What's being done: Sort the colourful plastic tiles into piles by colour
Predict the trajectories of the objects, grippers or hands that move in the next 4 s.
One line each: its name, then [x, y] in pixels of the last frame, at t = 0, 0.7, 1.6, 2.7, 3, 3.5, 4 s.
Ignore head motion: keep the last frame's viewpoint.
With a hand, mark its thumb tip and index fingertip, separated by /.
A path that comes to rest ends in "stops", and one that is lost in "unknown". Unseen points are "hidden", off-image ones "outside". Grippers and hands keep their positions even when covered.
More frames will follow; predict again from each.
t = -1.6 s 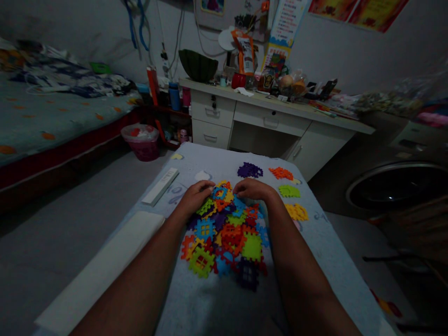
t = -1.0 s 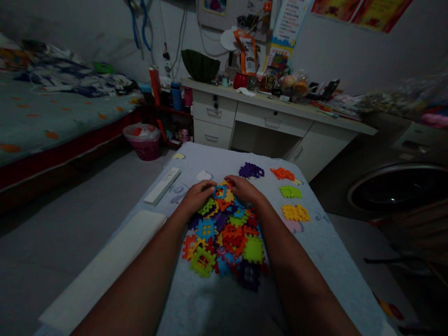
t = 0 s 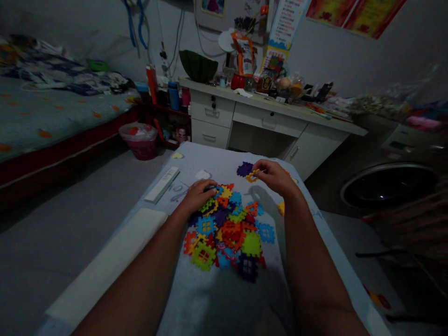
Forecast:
yellow open-centre tile: [252, 176] [298, 209] [299, 211] [299, 211] [299, 211] hidden hidden
orange open-centre tile: [251, 209] [251, 209] hidden [260, 207] [259, 206] [268, 202] [264, 196]
left hand: [216, 191]/[218, 187] [223, 199]/[222, 197] [225, 193]/[226, 195] [222, 194]/[222, 193] [212, 187]/[218, 186] [204, 196]/[213, 187] [206, 197]/[214, 188]
right hand: [256, 175]/[253, 173] [306, 211]/[304, 208] [260, 208]/[254, 200] [260, 211]/[260, 207] [257, 209]/[256, 203] [273, 199]/[274, 197] [273, 193]/[272, 191]

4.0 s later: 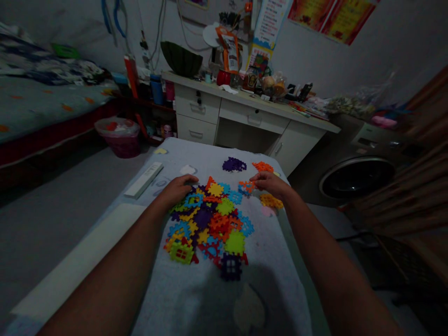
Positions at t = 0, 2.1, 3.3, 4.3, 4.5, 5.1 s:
orange open-centre tile: [246, 188] [264, 166] [264, 169] [264, 169] [264, 169] hidden
purple frame tile: hidden hidden [195, 191] [195, 191] [195, 191] [214, 201]
left hand: [190, 191]/[199, 183] [192, 184]/[197, 177] [190, 196]/[194, 193] [174, 208]/[180, 201] [180, 206]/[183, 200] [197, 191]/[196, 187]
right hand: [255, 185]/[254, 183] [267, 167]/[267, 166] [238, 195]/[232, 188] [208, 209]/[201, 199] [212, 209]/[207, 197] [227, 204]/[222, 203]

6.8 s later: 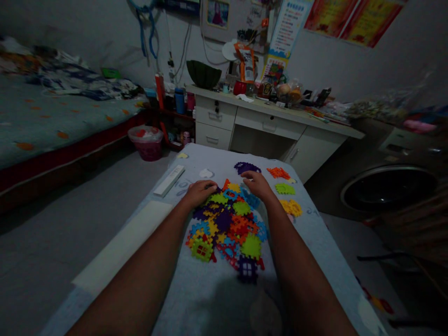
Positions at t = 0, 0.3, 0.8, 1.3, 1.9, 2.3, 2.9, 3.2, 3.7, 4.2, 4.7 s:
purple frame tile: hidden [217, 191] [218, 191] [233, 183] [253, 166] [251, 169] stops
right hand: [245, 181]/[239, 177] [229, 199]/[226, 192] [222, 197]/[214, 193] [240, 183]/[237, 179] [257, 168]/[260, 165] [255, 172]/[255, 168] [231, 201]/[227, 195] [228, 195]/[231, 202] [226, 196]/[216, 182] [229, 191]/[222, 193] [222, 197]/[218, 199]

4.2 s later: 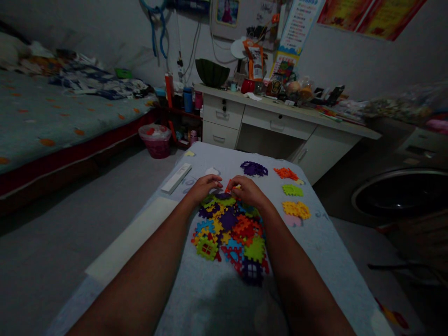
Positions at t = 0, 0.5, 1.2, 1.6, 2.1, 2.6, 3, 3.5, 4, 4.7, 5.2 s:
purple plastic tile: [223, 195] [222, 196] [255, 167] [248, 164] [252, 167] [252, 167] [252, 167] hidden hidden hidden hidden
solid purple tile: [229, 219] [229, 219] [229, 219] [229, 219] [229, 219] [229, 219] [229, 219] [229, 219] [293, 215] [304, 234] [308, 237]
left hand: [218, 184]/[221, 181] [219, 185]/[221, 183] [222, 191]/[225, 188] [222, 191]/[226, 188] [226, 192]/[228, 190] [232, 198]/[232, 200] [228, 192]/[230, 190] [219, 226]/[220, 209] [221, 240]/[222, 213] [221, 224]/[219, 211] [219, 223]/[218, 211]
right hand: [235, 190]/[228, 191] [228, 196]/[223, 197] [262, 165]/[260, 164] [254, 166]/[249, 164] [261, 177]/[254, 174] [258, 200]/[247, 195] [242, 216]/[236, 205] [232, 226]/[229, 217] [298, 210]/[299, 221] [308, 234]/[308, 227] [308, 246]/[303, 229]

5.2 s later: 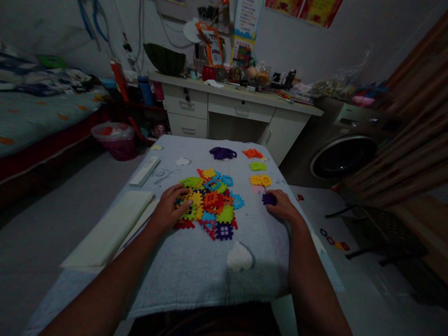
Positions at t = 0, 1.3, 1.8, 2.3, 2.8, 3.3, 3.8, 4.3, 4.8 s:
solid purple tile: [269, 199] [220, 151] [219, 151] [222, 152] stops
yellow plastic tile: hidden hidden hidden [228, 182] [254, 179] [259, 180] stops
light blue frame tile: hidden [224, 179] [224, 179] [224, 179] [224, 179] [234, 190] [265, 196] stops
right hand: [269, 206]/[266, 194] [223, 152]/[225, 150] [226, 155]/[223, 150] [231, 187]/[224, 179] [256, 183]/[253, 178] [233, 192]/[230, 189] [268, 194]/[268, 190] [261, 201]/[265, 193] [248, 200]/[246, 193]

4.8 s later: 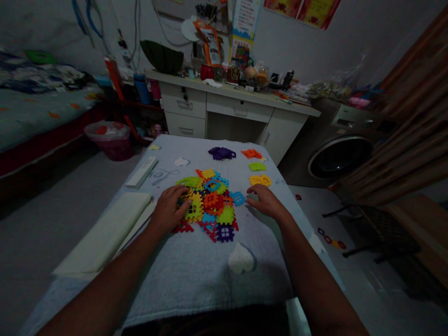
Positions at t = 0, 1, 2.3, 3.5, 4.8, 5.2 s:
light blue window tile: [238, 199] [267, 196] stops
orange plastic tile: [227, 200] [227, 200] [227, 200] [248, 186] hidden [249, 153]
left hand: [190, 200]/[190, 192] [191, 201]/[190, 192] [189, 201]/[189, 192] [199, 210]/[200, 199] [215, 227]/[218, 209] [212, 220]/[217, 210]
right hand: [248, 201]/[246, 194] [269, 194]/[270, 190] [246, 195]/[244, 195] [255, 189]/[254, 187] unknown

